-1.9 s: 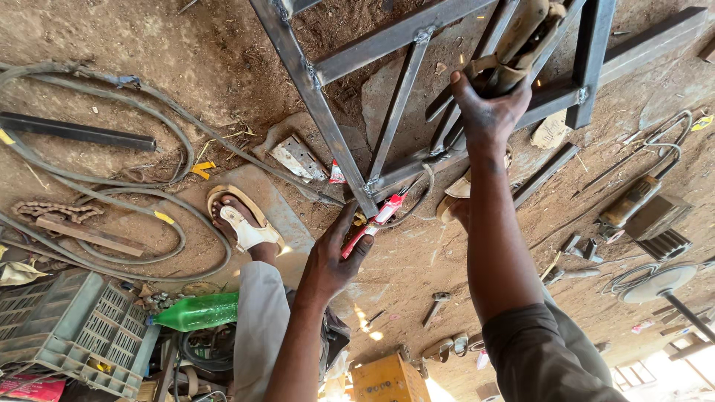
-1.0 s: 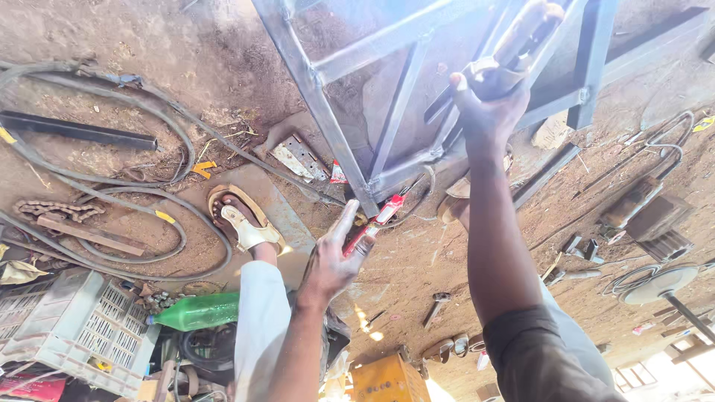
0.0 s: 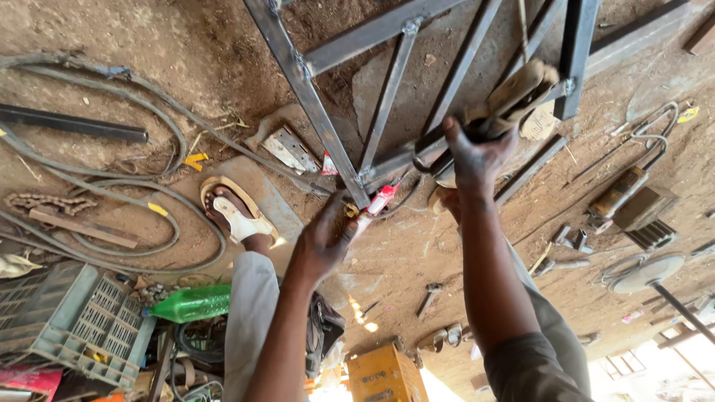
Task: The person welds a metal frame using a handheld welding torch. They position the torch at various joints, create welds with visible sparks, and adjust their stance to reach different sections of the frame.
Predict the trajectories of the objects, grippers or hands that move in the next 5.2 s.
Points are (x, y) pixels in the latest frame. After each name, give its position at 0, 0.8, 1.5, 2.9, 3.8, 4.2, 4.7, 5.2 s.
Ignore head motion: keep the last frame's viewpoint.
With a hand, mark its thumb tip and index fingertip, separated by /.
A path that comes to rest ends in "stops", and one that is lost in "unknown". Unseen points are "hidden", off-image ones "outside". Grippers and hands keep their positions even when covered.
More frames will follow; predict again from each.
welding electrode holder with rod: (499, 109) (586, 229) outside (602, 22) (596, 23) (599, 38) (593, 38) (592, 38)
left hand: (355, 225)/(337, 190) (535, 245)/(521, 220) outside/(707, 167) (619, 110)/(552, 56) (617, 109)/(548, 58) (617, 120)/(547, 66) (612, 121)/(538, 78) (610, 121)/(537, 77)
right hand: (446, 121)/(516, 118) (558, 241)/(567, 225) (698, 177)/(705, 159) (558, 43)/(591, 20) (551, 47)/(581, 25) (553, 61)/(589, 33) (553, 59)/(593, 22) (553, 58)/(584, 32)

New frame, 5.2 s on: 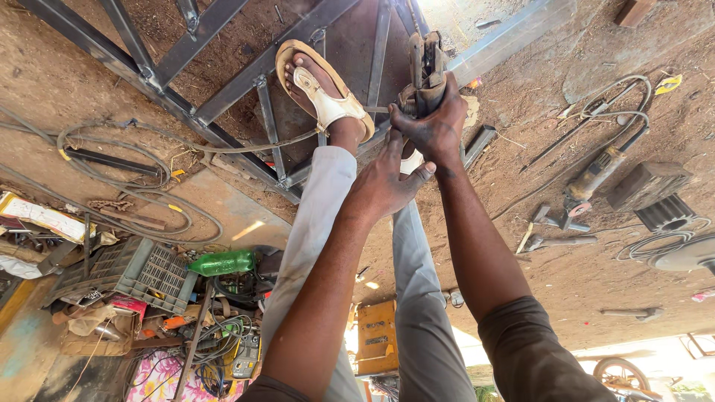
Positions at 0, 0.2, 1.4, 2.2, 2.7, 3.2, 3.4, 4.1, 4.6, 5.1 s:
right hand: (392, 108)/(424, 77) (391, 107)/(424, 77) (386, 103)/(418, 75) (386, 100)/(419, 66) (385, 100)/(421, 62) (386, 100)/(423, 63) (385, 103)/(419, 66) (383, 100)/(416, 66) (383, 104)/(417, 73) (382, 103)/(415, 79)

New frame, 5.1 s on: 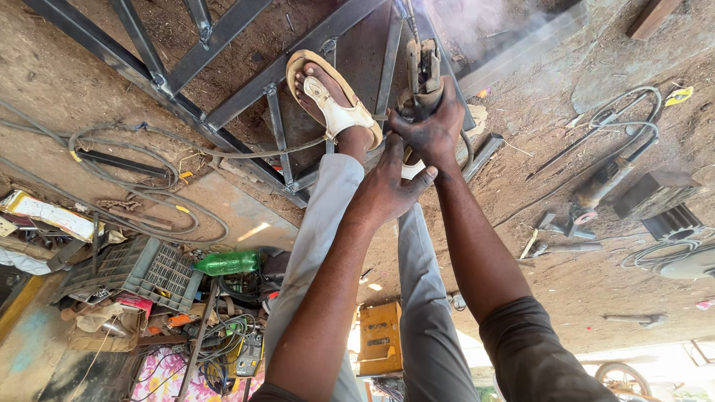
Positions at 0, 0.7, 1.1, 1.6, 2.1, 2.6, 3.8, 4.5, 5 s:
left hand: (437, 173)/(396, 128) (435, 174)/(389, 123) (436, 174)/(387, 131) (436, 175)/(391, 131) (432, 176)/(384, 126) (431, 178)/(392, 134) (429, 175)/(380, 123) (430, 175)/(382, 124) (430, 175)/(393, 128)

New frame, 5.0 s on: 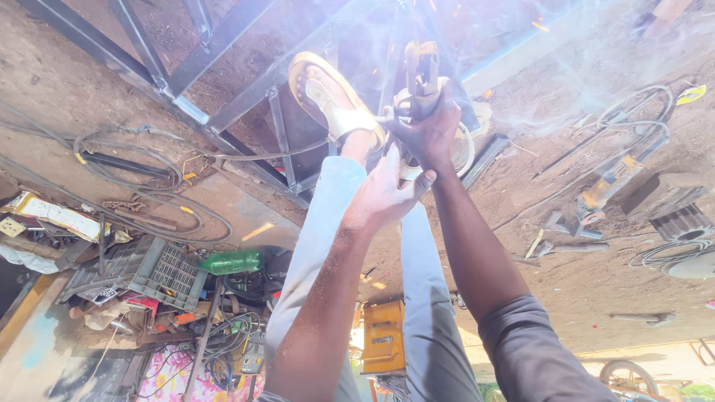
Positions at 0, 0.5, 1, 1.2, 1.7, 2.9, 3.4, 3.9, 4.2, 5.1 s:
welding electrode holder with rod: (422, 92) (421, 92) (423, 93) (423, 93) (430, 93) (425, 92) (424, 93) (423, 97) (423, 97) (467, 158)
left hand: (436, 174)/(399, 126) (433, 175)/(385, 124) (435, 176)/(385, 125) (439, 175)/(387, 119) (437, 177)/(391, 126) (436, 176)/(389, 124) (436, 176)/(388, 122) (436, 177)/(389, 121) (435, 178)/(385, 127) (441, 183)/(410, 184)
right hand: (386, 109)/(419, 89) (385, 110)/(419, 85) (388, 109)/(423, 86) (388, 108)/(422, 87) (389, 109)/(425, 87) (389, 108)/(421, 86) (389, 108)/(424, 85) (384, 113)/(418, 90) (386, 112)/(420, 92) (428, 169)/(461, 153)

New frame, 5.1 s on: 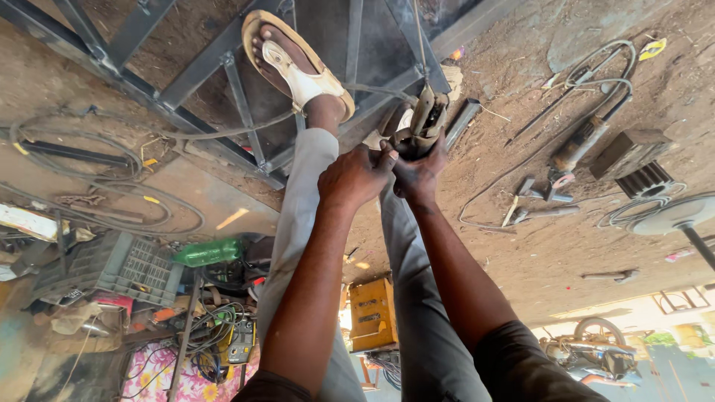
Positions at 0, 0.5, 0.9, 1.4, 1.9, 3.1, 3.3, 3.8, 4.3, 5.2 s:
welding electrode holder with rod: (422, 128) (480, 146) (448, 78) hidden outside hidden hidden outside outside (245, 40)
left hand: (396, 155)/(368, 160) (435, 190)/(423, 155) (442, 118)/(423, 97) (368, 53)/(347, 27) (527, 166)/(515, 173) (652, 75)/(635, 81) (639, 59)/(624, 64) outside outside (288, 15)/(282, 23)
right hand: (384, 143)/(417, 124) (457, 170)/(474, 142) (438, 132)/(457, 66) unknown

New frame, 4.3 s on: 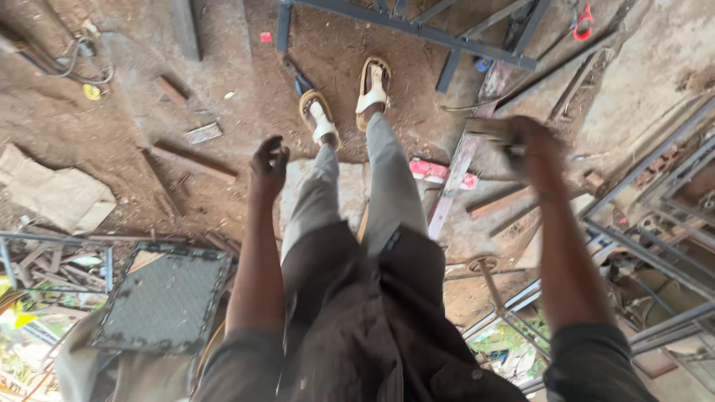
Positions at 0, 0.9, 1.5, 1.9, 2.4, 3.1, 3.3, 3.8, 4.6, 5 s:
welding electrode holder with rod: (505, 133) outside outside outside outside outside outside stops
left hand: (285, 149)/(279, 137) outside (403, 12)/outside (404, 9)/outside (403, 9)/outside (401, 8)/outside (402, 14)/outside (401, 7)/outside stops
right hand: (500, 144)/(508, 125) outside outside outside outside outside outside outside outside outside

